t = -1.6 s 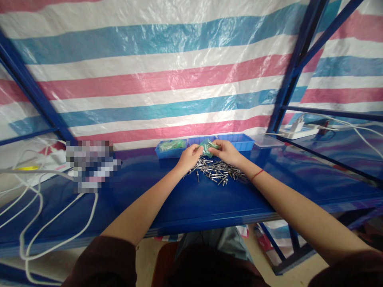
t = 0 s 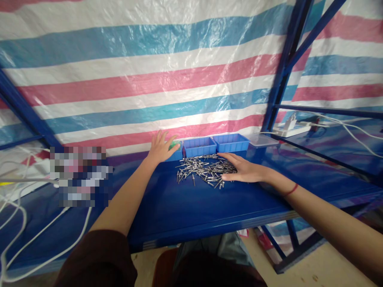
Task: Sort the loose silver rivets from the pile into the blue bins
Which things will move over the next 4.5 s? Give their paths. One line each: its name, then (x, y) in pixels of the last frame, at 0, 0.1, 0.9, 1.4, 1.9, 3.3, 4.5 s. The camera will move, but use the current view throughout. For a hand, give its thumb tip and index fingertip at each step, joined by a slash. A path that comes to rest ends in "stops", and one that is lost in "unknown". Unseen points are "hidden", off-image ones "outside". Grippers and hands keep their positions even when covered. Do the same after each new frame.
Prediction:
silver rivet: hidden hidden hidden hidden (195, 156) (223, 138) hidden
silver rivet: hidden hidden (205, 184) (205, 184) (205, 184) hidden (197, 157)
left hand: (178, 145)/(176, 136) (184, 149)/(184, 138) (207, 172)/(204, 162) (196, 163)/(196, 159) (195, 159)/(197, 160) (209, 181)/(210, 183) (195, 156)/(193, 154)
right hand: (223, 176)/(218, 154) (223, 180)/(218, 156) (210, 172)/(207, 167) (199, 158)/(198, 159) (195, 155)/(195, 155) (223, 139)/(222, 143) (196, 160)/(198, 162)

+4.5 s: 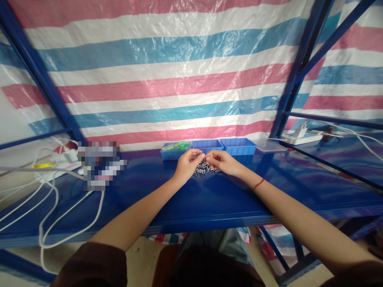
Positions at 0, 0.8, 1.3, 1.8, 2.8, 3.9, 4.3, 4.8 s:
silver rivet: (205, 156) (207, 154) (229, 139) hidden hidden hidden hidden hidden
silver rivet: hidden hidden hidden hidden (205, 158) (221, 138) hidden hidden
left hand: (203, 155)/(201, 154) (202, 156)/(202, 155) (202, 166)/(203, 167) (205, 166)/(205, 167) (206, 161)/(206, 160) (206, 174)/(203, 169) (203, 167)/(202, 168) (198, 156)/(199, 156)
right hand: (205, 159)/(206, 162) (208, 156)/(209, 154) (233, 141)/(230, 139) (221, 149)/(218, 147) (206, 157)/(206, 157) (221, 140)/(220, 143) (211, 156)/(209, 158) (202, 157)/(203, 159)

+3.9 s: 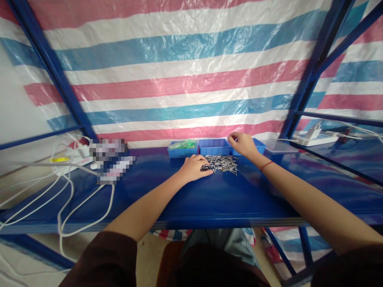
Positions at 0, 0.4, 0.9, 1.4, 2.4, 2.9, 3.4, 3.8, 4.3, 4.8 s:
silver rivet: hidden hidden (209, 153) (211, 155) (234, 142) hidden hidden hidden hidden hidden
left hand: (213, 173)/(211, 167) (210, 166)/(210, 167) (206, 155)/(207, 155) (211, 158)/(211, 158) (212, 165)/(211, 159) (211, 169)/(210, 170) (211, 157)/(212, 159) (205, 150)/(206, 152) (213, 159)/(213, 159) (210, 157)/(208, 156)
right hand: (229, 139)/(228, 142) (219, 155)/(217, 158) (211, 155)/(211, 158) (211, 154)/(212, 155) (235, 143)/(234, 148) (227, 146)/(228, 152) (209, 164)/(209, 166) (210, 158)/(210, 160) (213, 153)/(214, 155) (212, 155)/(209, 155)

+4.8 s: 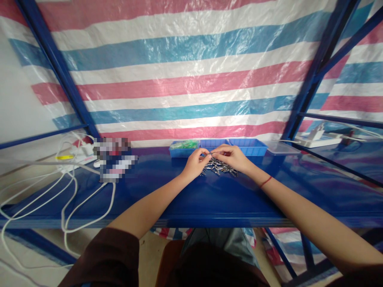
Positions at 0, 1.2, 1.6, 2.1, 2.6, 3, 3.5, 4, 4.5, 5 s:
silver rivet: (211, 153) (232, 143) hidden hidden hidden hidden hidden hidden hidden hidden
silver rivet: hidden hidden (211, 159) (212, 157) (213, 155) (212, 154) (213, 152) (244, 139) hidden hidden
left hand: (211, 156)/(209, 156) (210, 166)/(209, 169) (211, 155)/(213, 157) (211, 153)/(213, 155) (214, 159)/(214, 159) (213, 158)/(213, 158) (212, 155)/(209, 152) (213, 169)/(212, 170) (213, 158)/(214, 161) (209, 156)/(210, 158)
right hand: (213, 155)/(211, 154) (233, 144)/(234, 150) (211, 165)/(209, 164) (211, 163)/(210, 165) (214, 153)/(216, 158) (213, 154)/(213, 156) (217, 152)/(216, 155) (245, 139)/(244, 144) (213, 164)/(211, 162) (214, 153)/(215, 155)

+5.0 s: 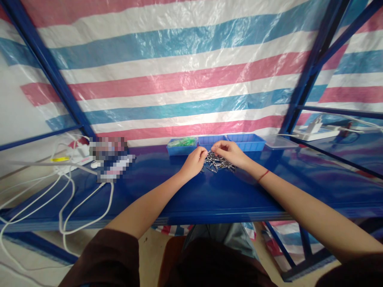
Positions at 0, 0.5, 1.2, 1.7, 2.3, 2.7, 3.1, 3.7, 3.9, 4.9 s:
silver rivet: (210, 151) (210, 151) (223, 138) hidden hidden hidden hidden hidden hidden hidden
silver rivet: hidden hidden hidden hidden (211, 154) (209, 154) (211, 152) (211, 152) (221, 138) hidden
left hand: (207, 152)/(208, 155) (211, 155)/(211, 156) (210, 157)/(209, 152) (212, 166)/(212, 169) (210, 155)/(210, 152) (209, 152)/(208, 153) (209, 152)/(209, 151) (211, 155)/(213, 157) (211, 158)/(212, 155) (207, 151)/(208, 152)
right hand: (211, 149)/(213, 152) (210, 152)/(211, 152) (222, 138)/(225, 146) (227, 139)/(230, 145) (211, 158)/(211, 161) (209, 159)/(209, 159) (210, 153)/(212, 154) (211, 152)/(212, 153) (221, 141)/(222, 142) (207, 159)/(207, 161)

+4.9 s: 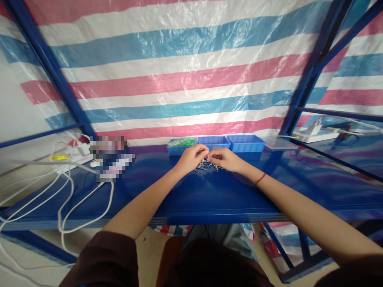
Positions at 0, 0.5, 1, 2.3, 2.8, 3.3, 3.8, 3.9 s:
silver rivet: (208, 155) (207, 153) (212, 146) hidden hidden hidden hidden hidden
silver rivet: hidden hidden hidden hidden (207, 152) (209, 151) (235, 136) (242, 137)
left hand: (207, 152)/(208, 152) (206, 151)/(207, 150) (206, 155)/(208, 152) (206, 166)/(205, 167) (207, 153)/(207, 155) (210, 155)/(211, 156) (205, 157)/(204, 158) (201, 159)/(201, 162)
right hand: (208, 160)/(208, 161) (207, 156)/(208, 156) (214, 143)/(215, 145) (216, 154)/(212, 154) (209, 154)/(207, 155) (209, 152)/(210, 152) (235, 137)/(237, 142) (242, 135)/(244, 139)

